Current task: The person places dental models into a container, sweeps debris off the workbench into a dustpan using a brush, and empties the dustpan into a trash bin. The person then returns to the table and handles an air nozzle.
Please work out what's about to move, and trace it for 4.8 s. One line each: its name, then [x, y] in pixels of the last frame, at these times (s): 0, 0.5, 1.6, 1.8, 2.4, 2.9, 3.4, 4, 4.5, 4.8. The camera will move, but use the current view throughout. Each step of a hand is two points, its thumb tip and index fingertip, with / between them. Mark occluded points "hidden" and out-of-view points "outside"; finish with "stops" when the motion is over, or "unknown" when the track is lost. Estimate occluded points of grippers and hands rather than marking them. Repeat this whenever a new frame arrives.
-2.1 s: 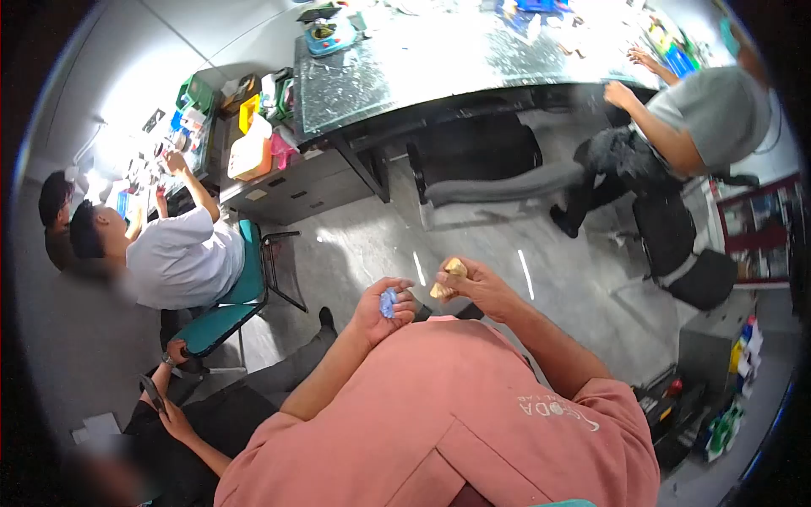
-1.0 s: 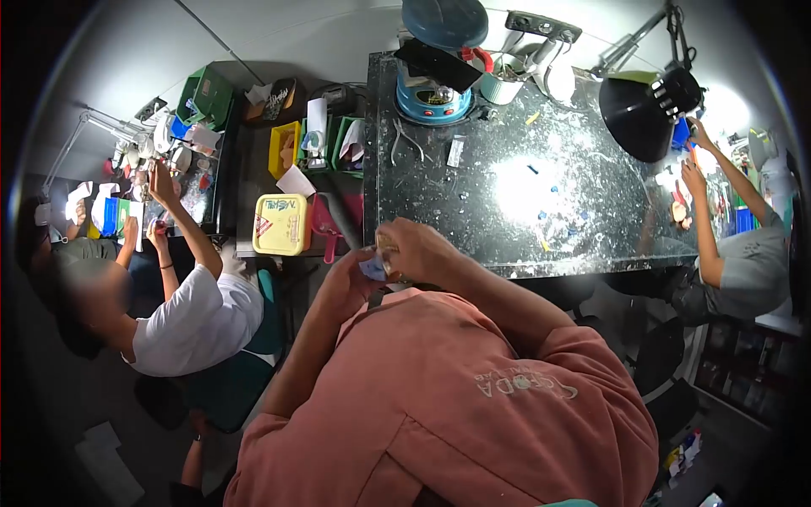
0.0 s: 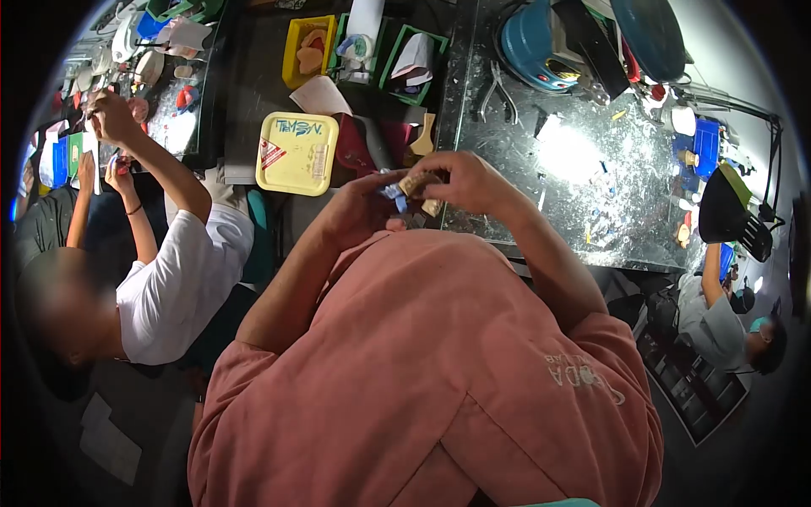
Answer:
blue dental model: [395, 195] [327, 170] [282, 149] stops
yellow plaster dental model: [422, 191] [339, 162] [300, 148] stops
rolled gray sheet: [378, 146] hidden [378, 137] [381, 133] [311, 43] [302, 80] stops
pink dustpan: [367, 144] [367, 144] [367, 144] [367, 144] [373, 145] [367, 172] [368, 188] [355, 202] [400, 175] [469, 199]
wooden paintbrush: [423, 136] [423, 136] [423, 136] [423, 136] [423, 136] [424, 127] [425, 120] [380, 149] [624, 206] [630, 184]
left hand: [388, 176]/[419, 177] [315, 148]/[334, 145] [282, 159]/[260, 134] [274, 183]/[262, 171] [369, 179]/[353, 189] [352, 206]/[348, 212] [348, 218]/[345, 222] [326, 239]/[328, 232] [369, 213]/[363, 208] [444, 227]/[419, 214]
right hand: [425, 196]/[415, 181] [330, 163]/[328, 153] [365, 163]/[397, 135] [373, 164]/[405, 147] [336, 69]/[340, 35] [391, 96]/[402, 91] [415, 122]/[441, 114] [397, 153]/[401, 145] [638, 197]/[636, 188] [634, 174]/[636, 171]

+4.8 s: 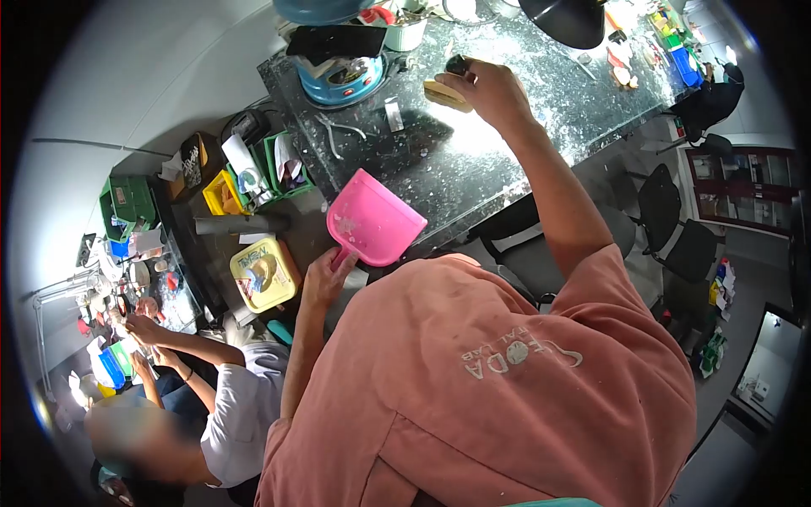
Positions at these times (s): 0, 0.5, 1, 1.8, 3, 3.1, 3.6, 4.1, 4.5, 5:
pink dustpan: [374, 221] [377, 209] [398, 186] stops
wooden paintbrush: [449, 89] [503, 51] [492, 20] outside outside [417, 7] [485, 15] outside outside outside
pale cup of metal tools: [405, 30] [405, 30] [405, 30] [416, 26] [439, 95] [438, 89] [428, 41] [394, 9] stops
left hand: [355, 256]/[343, 259] [354, 232]/[338, 228] [442, 109]/[419, 80] [440, 28]/[397, 12] [456, 100]/[417, 71] [455, 97]/[414, 62] [445, 44]/[407, 28] [423, 9]/[386, 4] [484, 36]/[486, 20] [464, 27]/[462, 8]
right hand: [442, 79]/[454, 74] [513, 51]/[519, 48] [514, 43]/[518, 39] outside [409, 8]/outside [435, 24]/[434, 18] [503, 20]/[497, 12] outside outside outside

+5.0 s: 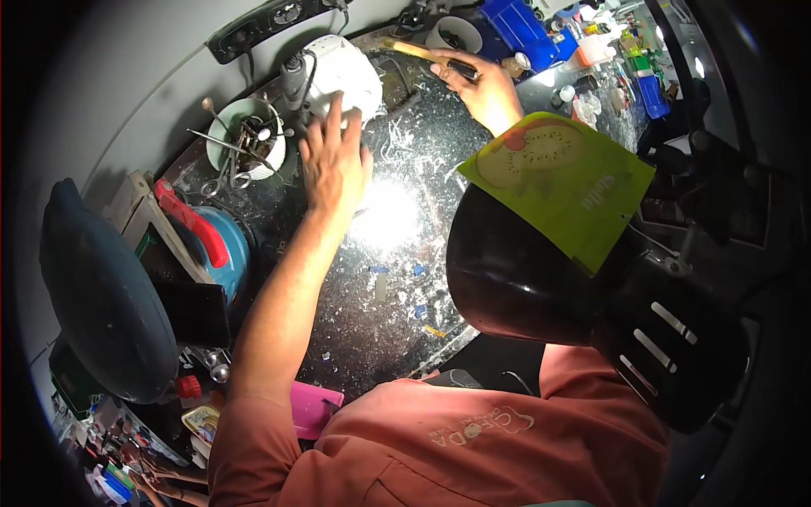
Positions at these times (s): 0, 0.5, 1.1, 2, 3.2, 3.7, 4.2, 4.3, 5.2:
wooden paintbrush: [422, 53] [415, 59] [417, 43] [398, 46] [436, 100] [441, 65] [424, 136] [458, 90] [404, 240]
black coiled cord: [399, 89] [357, 111] [244, 132] [68, 235] [310, 168] [334, 209] [341, 145] [362, 136] hidden
left hand: [361, 149]/[357, 115] [339, 141]/[355, 143] [161, 116]/[205, 64] unknown
right hand: [435, 71]/[439, 57] [428, 81]/[430, 61] [422, 62]/[423, 44] [410, 73]/[404, 51] [463, 114]/[459, 94] [450, 68]/[457, 57] [457, 157]/[456, 139] [466, 136]/[468, 118] [428, 250]/[424, 230]

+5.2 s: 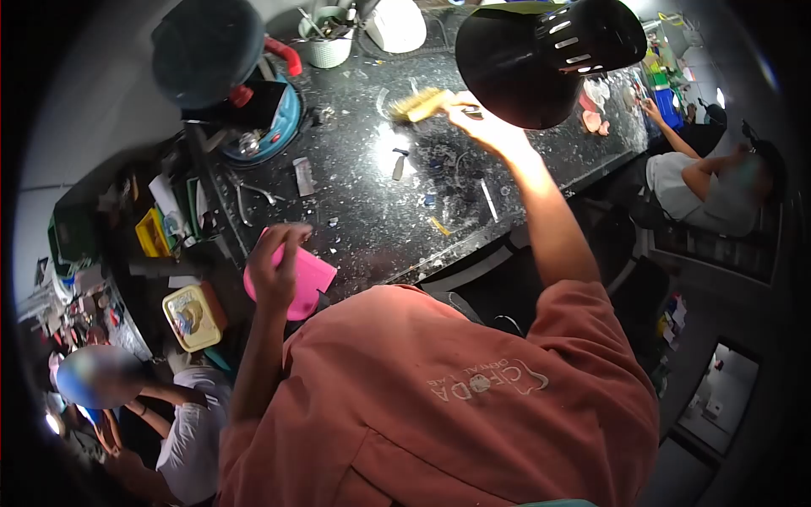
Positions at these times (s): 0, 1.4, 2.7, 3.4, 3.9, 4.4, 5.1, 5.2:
pink dustpan: [299, 280] [273, 300] [254, 324] [301, 289] [327, 266] stops
wooden paintbrush: [428, 105] [274, 257] [409, 223] [488, 219] [542, 207] [538, 209] [531, 207] [518, 213]
left hand: [293, 231]/[300, 228] [264, 333]/[252, 338] [233, 352]/[234, 360] [280, 319]/[269, 329] [342, 239]/[335, 222] [455, 217]/[461, 213] [335, 170]/[334, 163] [301, 164]/[298, 155]
right hand: [445, 112]/[444, 103] [302, 259]/[289, 246] [453, 225]/[431, 210] [532, 213]/[521, 193] [571, 192]/[564, 195] [561, 201]/[552, 201] [541, 204]/[539, 201] [524, 209]/[526, 202]

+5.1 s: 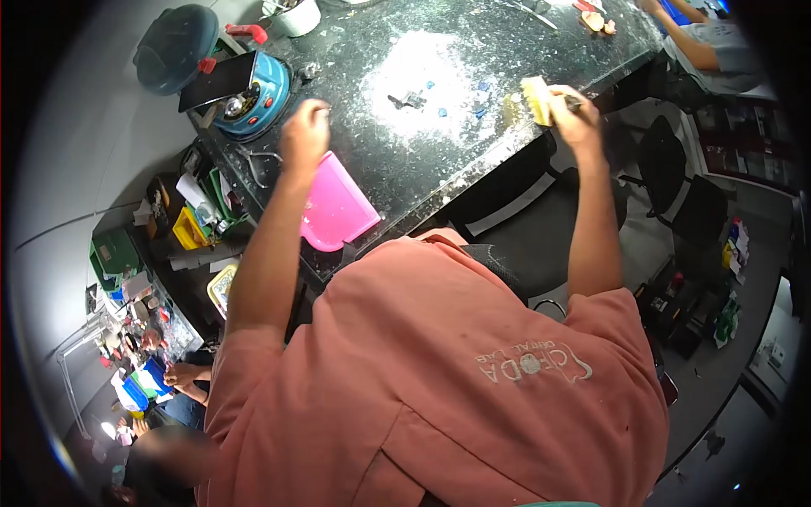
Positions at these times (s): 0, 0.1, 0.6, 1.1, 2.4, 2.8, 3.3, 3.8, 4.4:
wooden paintbrush: [541, 100] [525, 105] [541, 54] [535, 11] [574, 28] [539, 9] [496, 15] [529, 47] [528, 79]
left hand: [326, 112]/[325, 107] [297, 117]/[293, 111] [316, 97]/[314, 102] [239, 181]/[245, 183] [226, 246]/[226, 242] [233, 241]/[233, 238] [254, 240]/[253, 238] [287, 237]/[283, 240] [309, 251]/[298, 261]
right hand: [549, 93]/[548, 93] [528, 98]/[531, 94] [546, 38]/[558, 44] outside/[539, 4] [556, 15]/[568, 20] outside [489, 5]/[494, 4] [539, 36]/[541, 34] [531, 61]/[539, 69]

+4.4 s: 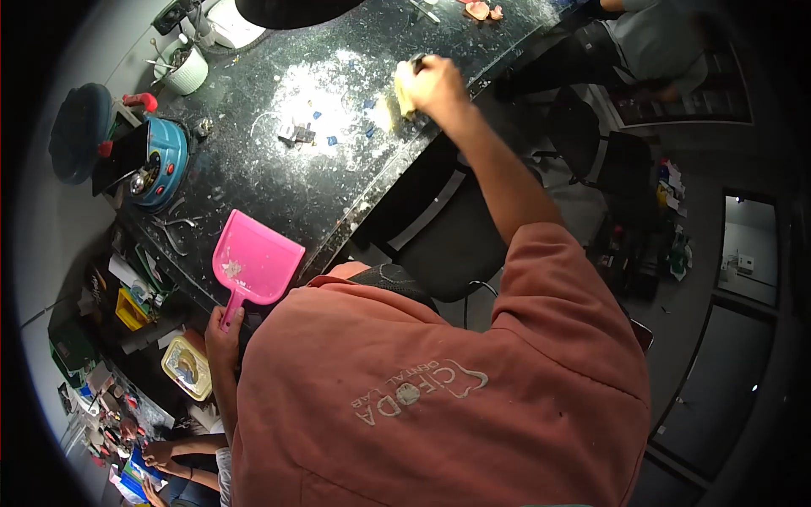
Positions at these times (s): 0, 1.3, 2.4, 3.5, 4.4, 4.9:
pink dustpan: [256, 260] [247, 288] [249, 254] stops
wooden paintbrush: [408, 86] [364, 136] [426, 94] [388, 104] [416, 111] [378, 32]
small lighter: [303, 134] hidden [268, 143] [202, 165] stops
left hand: [238, 309]/[231, 321] [242, 339]/[237, 335] [262, 134]/[258, 138] [269, 143]/[278, 140] [236, 197]/[243, 210] [227, 296]/[229, 287]
right hand: [408, 67]/[419, 73] [353, 93]/[375, 98] [372, 96]/[365, 92] [331, 130]/[318, 118] [357, 120]/[364, 116] [369, 29]/[381, 34]

